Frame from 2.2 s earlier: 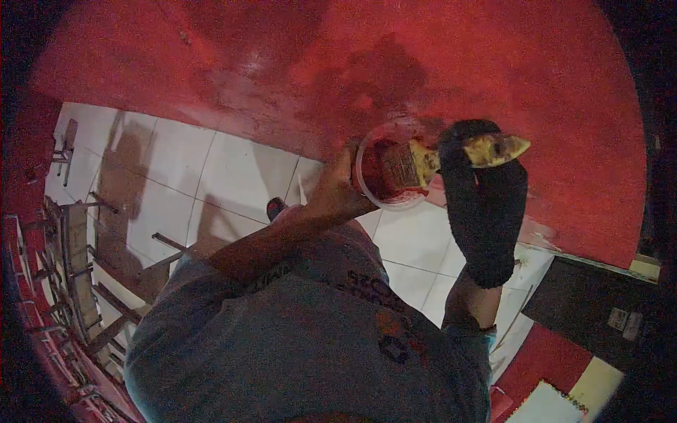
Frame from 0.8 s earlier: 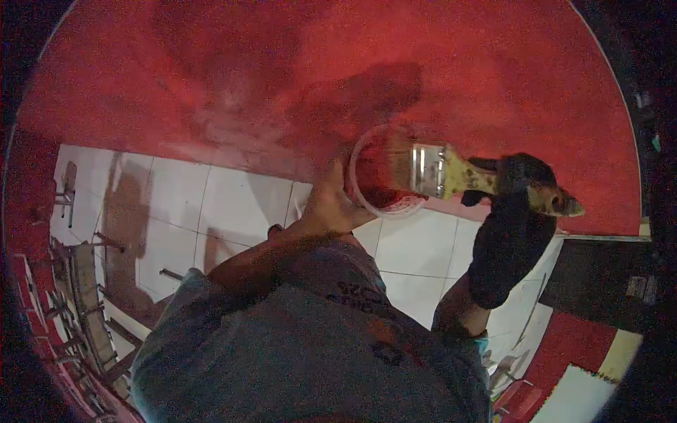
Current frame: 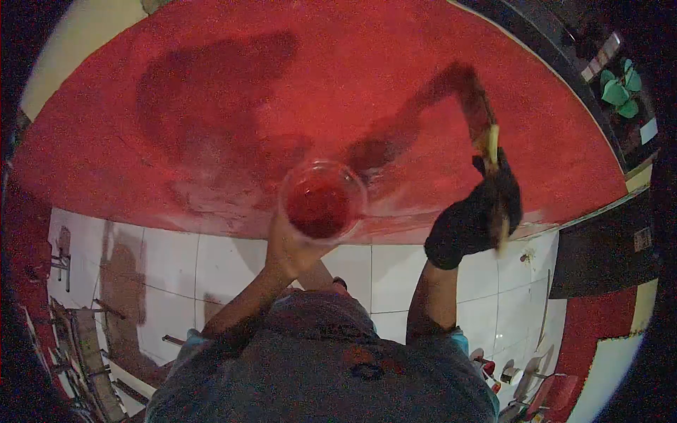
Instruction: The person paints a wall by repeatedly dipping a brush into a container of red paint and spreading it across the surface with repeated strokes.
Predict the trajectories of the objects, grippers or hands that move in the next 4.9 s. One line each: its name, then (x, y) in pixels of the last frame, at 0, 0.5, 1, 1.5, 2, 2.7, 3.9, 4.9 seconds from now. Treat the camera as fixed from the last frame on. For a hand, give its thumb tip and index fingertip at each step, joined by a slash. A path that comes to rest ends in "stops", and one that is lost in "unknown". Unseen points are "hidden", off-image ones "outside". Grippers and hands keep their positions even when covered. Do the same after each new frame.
clear plastic cup of red paint: (322, 203) (278, 234) (260, 240) (256, 237) (257, 238) (265, 237) (281, 220) (260, 241)
yellow-handled paintbrush: (490, 150) (488, 152) (379, 161) (424, 166) (380, 181) (463, 147) (348, 189) (243, 218)
left hand: (357, 238)/(300, 172) (316, 258)/(266, 206) (291, 257)/(271, 233) (288, 256)/(270, 236) (292, 263)/(253, 223) (292, 257)/(279, 239) (303, 248)/(253, 202) (281, 266)/(242, 209)
right hand: (488, 170)/(491, 162) (461, 182)/(467, 171) (377, 189)/(379, 177) (415, 183)/(416, 176) (381, 198)/(381, 192) (450, 170)/(452, 160) (357, 180)/(367, 158) (232, 202)/(239, 191)

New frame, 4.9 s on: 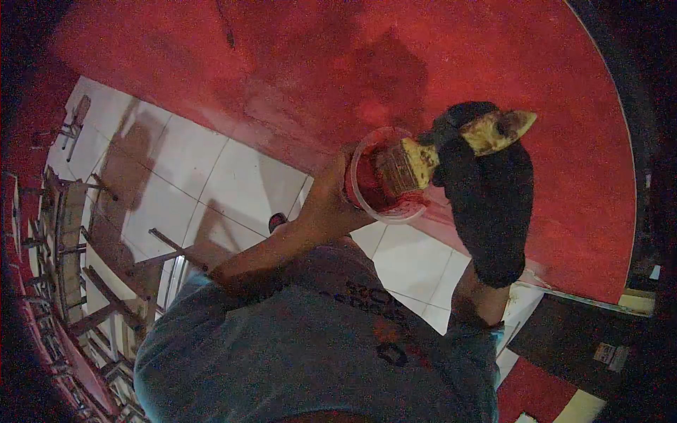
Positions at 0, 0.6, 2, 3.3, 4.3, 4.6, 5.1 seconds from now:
clear plastic cup of red paint: (388, 176) (392, 172) (431, 102) (303, 108) (297, 115) (314, 121) (307, 133)
yellow-handled paintbrush: (440, 153) (448, 150) (510, 112) (479, 14) (569, 114) (605, 180) (577, 159)
left hand: (400, 209)/(380, 135) (387, 194)/(371, 140) (434, 152)/(410, 75) (328, 163)/(305, 87) (327, 167)/(297, 98) (348, 172)/(308, 97) (343, 178)/(306, 120)
right hand: (444, 134)/(443, 126) (453, 127)/(453, 123) (503, 139)/(519, 131) (475, 43)/(481, 37) (555, 131)/(561, 129) (599, 186)/(598, 182) (537, 148)/(544, 140)

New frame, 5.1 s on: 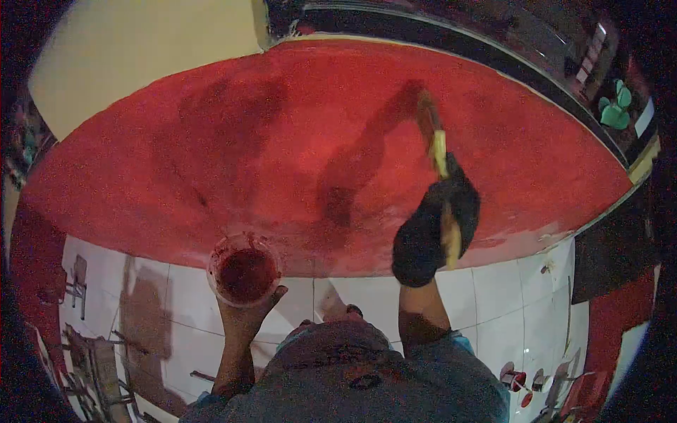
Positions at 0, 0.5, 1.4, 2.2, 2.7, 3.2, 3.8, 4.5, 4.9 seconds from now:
clear plastic cup of red paint: (244, 271) (246, 274) (283, 266) (323, 263) (321, 269) (321, 266) (313, 256) (274, 264) (250, 271)
yellow-handled paintbrush: (441, 164) (432, 166) (347, 209) (343, 251) (315, 251) (352, 231) (403, 207) (339, 217) (322, 207)
left hand: (282, 290)/(242, 261) (277, 291)/(259, 277) (316, 285)/(269, 246) (336, 288)/(301, 247) (328, 282)/(306, 246) (334, 289)/(300, 251) (341, 282)/(288, 235) (308, 286)/(261, 247) (282, 294)/(238, 260)
right hand: (391, 192)/(395, 179) (354, 207)/(355, 194) (360, 226)/(356, 218) (348, 240)/(348, 224) (305, 237)/(314, 230) (363, 212)/(364, 194) (406, 230)/(411, 208) (340, 235)/(340, 228) (319, 230)/(319, 224)

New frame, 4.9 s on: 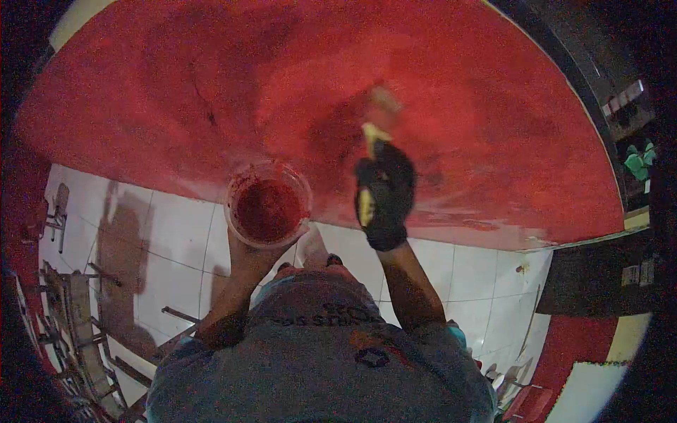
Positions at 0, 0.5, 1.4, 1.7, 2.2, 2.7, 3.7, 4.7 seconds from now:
clear plastic cup of red paint: (269, 204) (250, 211) (247, 216) (234, 216) (245, 219) (263, 248) (331, 350) (210, 336)
yellow-handled paintbrush: (373, 146) (357, 142) (407, 153) (455, 164) (480, 167) (496, 147) (404, 310) (243, 348)
left hand: (303, 234)/(255, 189) (285, 240)/(240, 192) (273, 237)/(255, 217) (264, 236)/(244, 216) (270, 238)/(253, 221) (290, 275)/(245, 221) (351, 365)/(317, 339) (231, 357)/(194, 326)
right hand: (364, 170)/(365, 163) (364, 162)/(367, 150) (421, 170)/(428, 159) (441, 176)/(450, 168) (460, 179)/(462, 167) (449, 168)/(448, 158) (410, 318)/(414, 306) (261, 363)/(260, 360)

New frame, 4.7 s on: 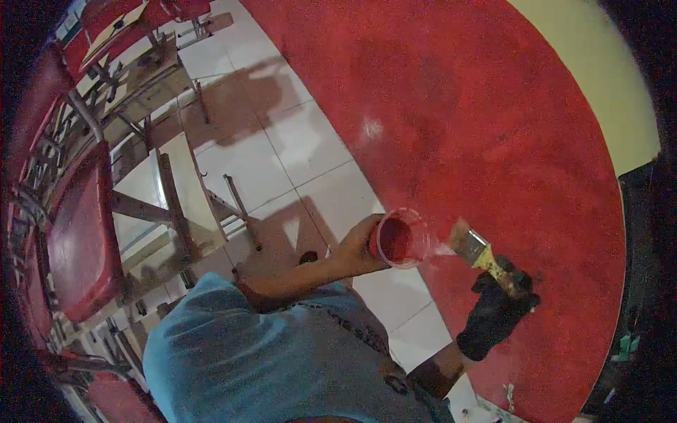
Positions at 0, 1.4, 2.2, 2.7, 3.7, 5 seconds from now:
clear plastic cup of red paint: (401, 238) (408, 236) (400, 226) (396, 215) (419, 197) (398, 139)
yellow-handled paintbrush: (486, 260) (445, 228) (462, 230) (449, 233) (439, 236) (458, 191)
left hand: (397, 267)/(391, 219) (404, 260)/(403, 212) (399, 250)/(395, 203) (400, 238)/(402, 195) (419, 229)/(431, 184) (399, 171)/(406, 151)
right hand: (485, 278)/(500, 273) (463, 210)/(454, 218) (513, 227)/(497, 223) (479, 240)/(471, 234) (430, 255)/(449, 249) (441, 198)/(452, 194)

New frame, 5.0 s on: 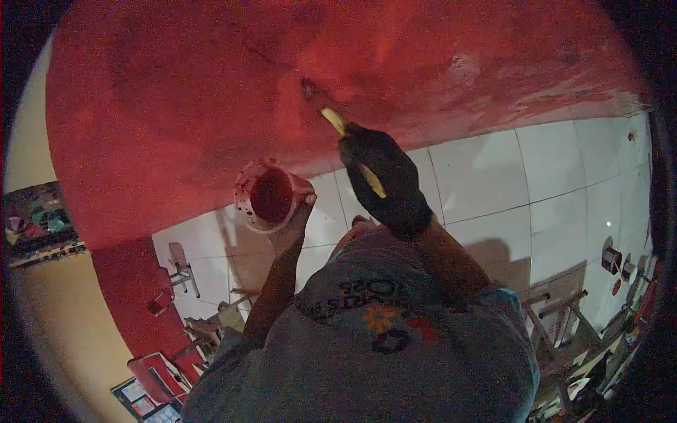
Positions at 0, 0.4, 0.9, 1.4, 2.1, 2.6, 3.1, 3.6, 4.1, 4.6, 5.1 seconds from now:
yellow-handled paintbrush: (341, 127) (349, 127) (346, 123) (347, 124) (336, 124) (346, 128) (344, 146) (331, 144) (340, 115) (334, 133) (358, 123)
right hand: (350, 158)/(343, 145) (360, 157)/(356, 143) (359, 150)/(356, 135) (360, 150)/(358, 134) (348, 155)/(345, 140) (354, 158)/(351, 147) (351, 177)/(341, 164) (343, 173)/(336, 151) (344, 156)/(339, 136) (345, 165)/(335, 154) (365, 157)/(364, 139)

